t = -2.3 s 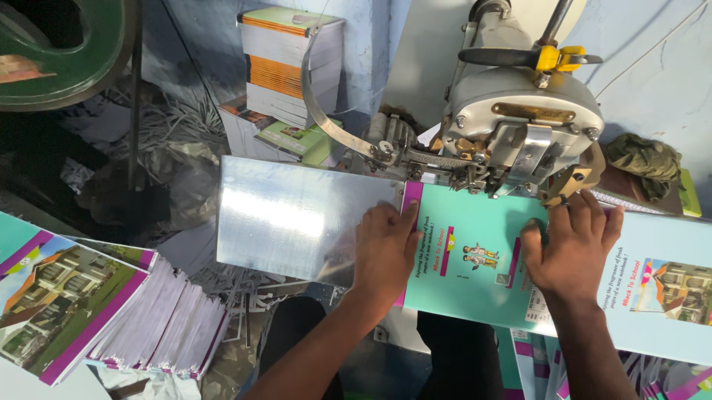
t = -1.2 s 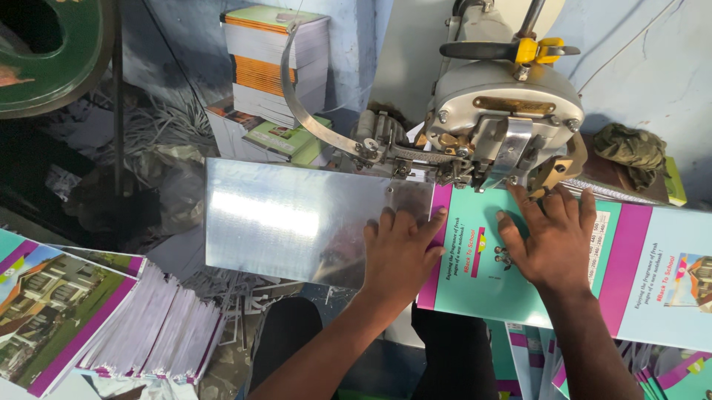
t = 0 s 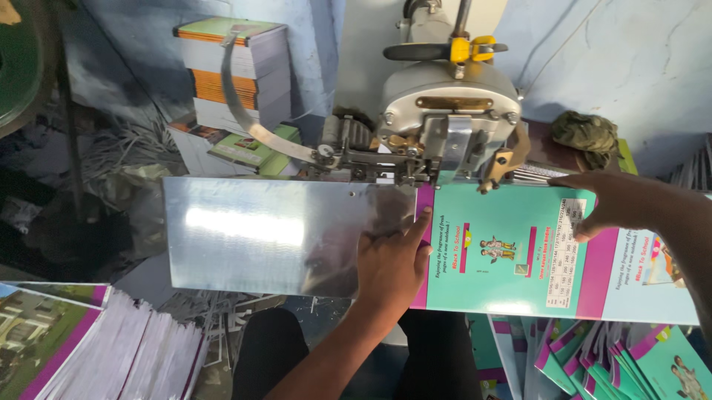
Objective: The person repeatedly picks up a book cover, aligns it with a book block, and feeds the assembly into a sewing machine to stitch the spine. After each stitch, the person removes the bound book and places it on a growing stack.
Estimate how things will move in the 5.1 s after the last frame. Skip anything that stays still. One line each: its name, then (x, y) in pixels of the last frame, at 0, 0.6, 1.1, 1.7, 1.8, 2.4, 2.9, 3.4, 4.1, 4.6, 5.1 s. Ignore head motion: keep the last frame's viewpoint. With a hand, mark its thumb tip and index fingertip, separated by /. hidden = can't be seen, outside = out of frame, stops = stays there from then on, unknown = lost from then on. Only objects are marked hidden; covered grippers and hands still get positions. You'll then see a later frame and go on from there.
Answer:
teal and blue double-cover notebook: (599, 264) (608, 266) (665, 298) outside outside outside outside (705, 390) stops
left hand: (429, 251)/(429, 212) (440, 246)/(442, 208) (483, 265)/(494, 214) (544, 321)/(569, 278) (548, 327)/(573, 283) (539, 324)/(567, 287) (534, 325)/(557, 289) (511, 289)/(521, 258) (411, 266)/(416, 239) (327, 259)/(321, 229) (288, 256)/(279, 229)
right hand: (577, 242)/(555, 184) (613, 239)/(596, 199) (709, 289)/(710, 270) outside outside outside outside/(710, 390) (687, 329)/(708, 305) (513, 246)/(518, 213) (415, 246)/(414, 221) (329, 241)/(324, 215)

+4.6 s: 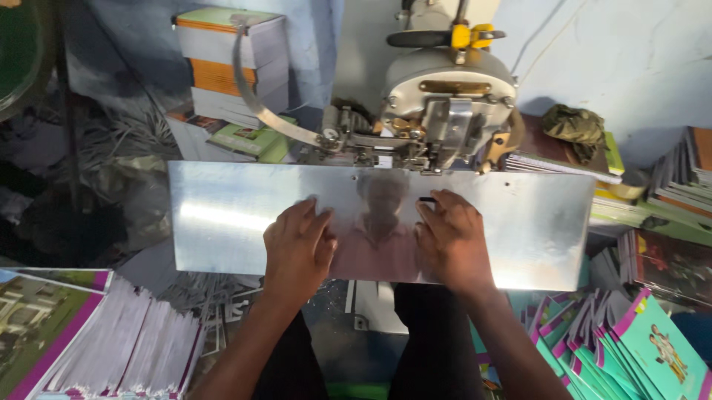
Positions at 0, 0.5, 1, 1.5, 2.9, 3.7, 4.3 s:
teal and blue double-cover notebook: (31, 311) (31, 311) (31, 311) (31, 311) outside outside outside
left hand: (335, 241)/(330, 212) (296, 238)/(288, 211) (252, 261)/(244, 229) (166, 292)/(155, 272) (30, 362)/(19, 378) (107, 361)/(112, 354) (147, 343)/(161, 340)
right hand: (421, 229)/(421, 204) (337, 223)/(333, 197) (277, 200)/(266, 171) (269, 202)/(263, 171) (267, 204)/(261, 175) (100, 344)/(139, 310) (190, 286)/(185, 265)

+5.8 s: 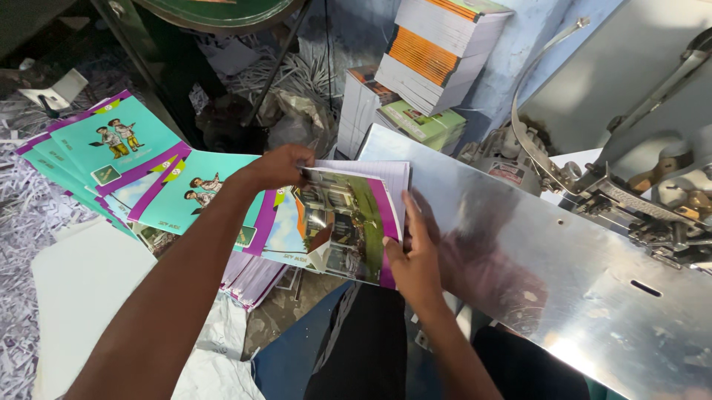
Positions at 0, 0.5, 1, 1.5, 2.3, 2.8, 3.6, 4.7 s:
teal and blue double-cover notebook: (265, 220) (269, 222) (319, 221) (348, 223) (350, 203) (334, 197) (285, 215) (294, 147)
left hand: (305, 190)/(305, 176) (314, 193)/(311, 177) (352, 192)/(329, 175) (258, 109)/(229, 137) (153, 168)/(166, 150) (154, 155)/(143, 139) (134, 129)/(120, 115) (123, 45)/(109, 30)
right hand: (388, 242)/(406, 200) (380, 262)/(376, 266) (455, 289)/(451, 290) (505, 303)/(497, 295) (484, 317)/(500, 281) (582, 277)/(502, 257) (497, 297)/(481, 270) (483, 202)/(478, 174)

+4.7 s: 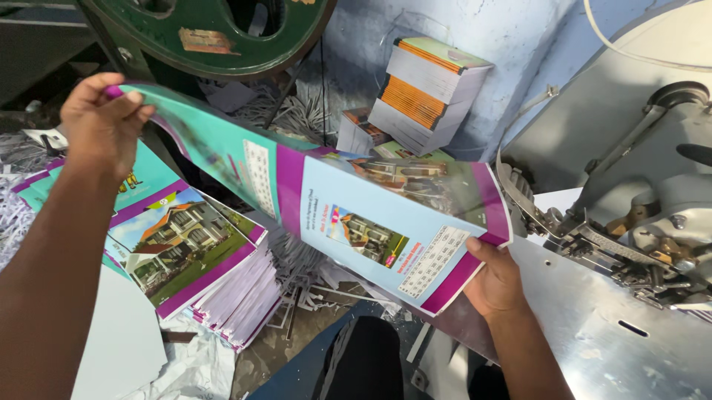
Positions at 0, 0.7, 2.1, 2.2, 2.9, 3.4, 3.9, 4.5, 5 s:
teal and blue double-cover notebook: (290, 189) (353, 213) (438, 264) (442, 267) (451, 272) (452, 272) (462, 276) (485, 290) (512, 306)
left hand: (131, 93)/(119, 80) (249, 113)/(247, 100) (334, 159)/(339, 150) (337, 162)/(342, 152) (345, 165)/(349, 156) (346, 165)/(349, 156) (356, 170)/(356, 159) (368, 183)/(362, 159) (393, 194)/(387, 175)
right hand: (473, 244)/(468, 216) (510, 256)/(517, 261) (612, 335)/(676, 321) (619, 338)/(683, 311) (625, 342)/(673, 311) (630, 345)/(678, 314) (643, 324)/(680, 308) (669, 340)/(686, 315) (703, 361)/outside

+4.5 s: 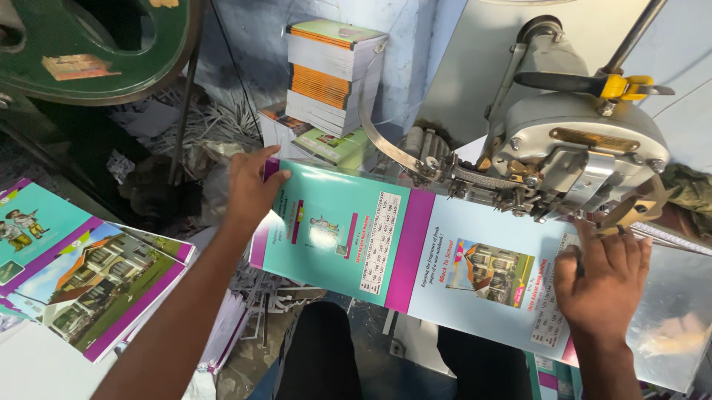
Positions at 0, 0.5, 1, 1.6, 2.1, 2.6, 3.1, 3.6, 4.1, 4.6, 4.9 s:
teal and blue double-cover notebook: (409, 250) (436, 258) (439, 255) (464, 263) (488, 267) (493, 267) (519, 274) (551, 281) (571, 286) (577, 286) (595, 293)
left hand: (286, 176)/(275, 153) (310, 181)/(299, 164) (311, 178)/(300, 160) (334, 184)/(322, 167) (352, 189)/(344, 170) (357, 188)/(347, 169) (379, 193)/(366, 172) (400, 211)/(394, 188) (413, 220)/(410, 193) (415, 221)/(416, 197) (430, 226)/(432, 202)
right hand: (569, 253)/(579, 227) (603, 264)/(620, 245) (606, 265)/(623, 239) (564, 256)/(572, 219) (591, 261)/(602, 221) (597, 257)/(607, 218) (543, 241)/(580, 213) (558, 246)/(579, 213) (577, 250)/(596, 218) (578, 249)/(603, 221) (552, 252)/(582, 218)

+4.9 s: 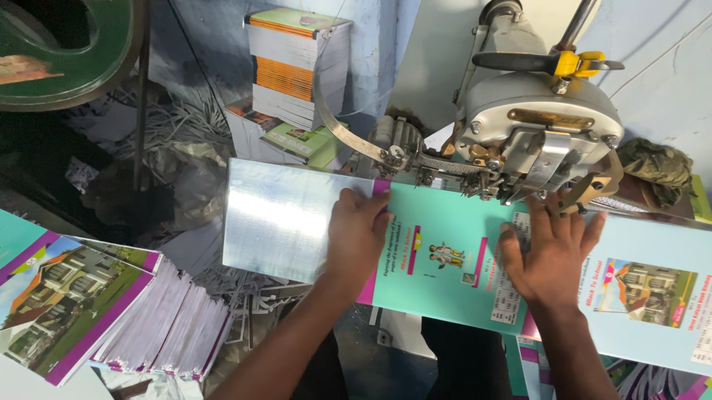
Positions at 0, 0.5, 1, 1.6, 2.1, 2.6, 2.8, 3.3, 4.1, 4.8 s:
teal and blue double-cover notebook: (545, 272) (574, 273) (581, 273) (622, 282) (646, 286) (653, 285) (657, 286) (666, 308) (666, 334) outside
left hand: (388, 218)/(388, 193) (419, 224)/(421, 199) (426, 226)/(427, 199) (442, 232)/(447, 203) (464, 241)/(468, 207) (469, 246)/(472, 210) (472, 247)/(475, 209) (482, 253)/(489, 214) (539, 261)/(562, 225) (583, 309)/(607, 266)
right hand: (505, 235)/(532, 199) (520, 236)/(542, 197) (529, 236)/(548, 199) (517, 236)/(527, 197) (525, 240)/(541, 200) (534, 237)/(547, 198) (535, 239)/(547, 199) (600, 277)/(602, 208) outside/(711, 285) outside

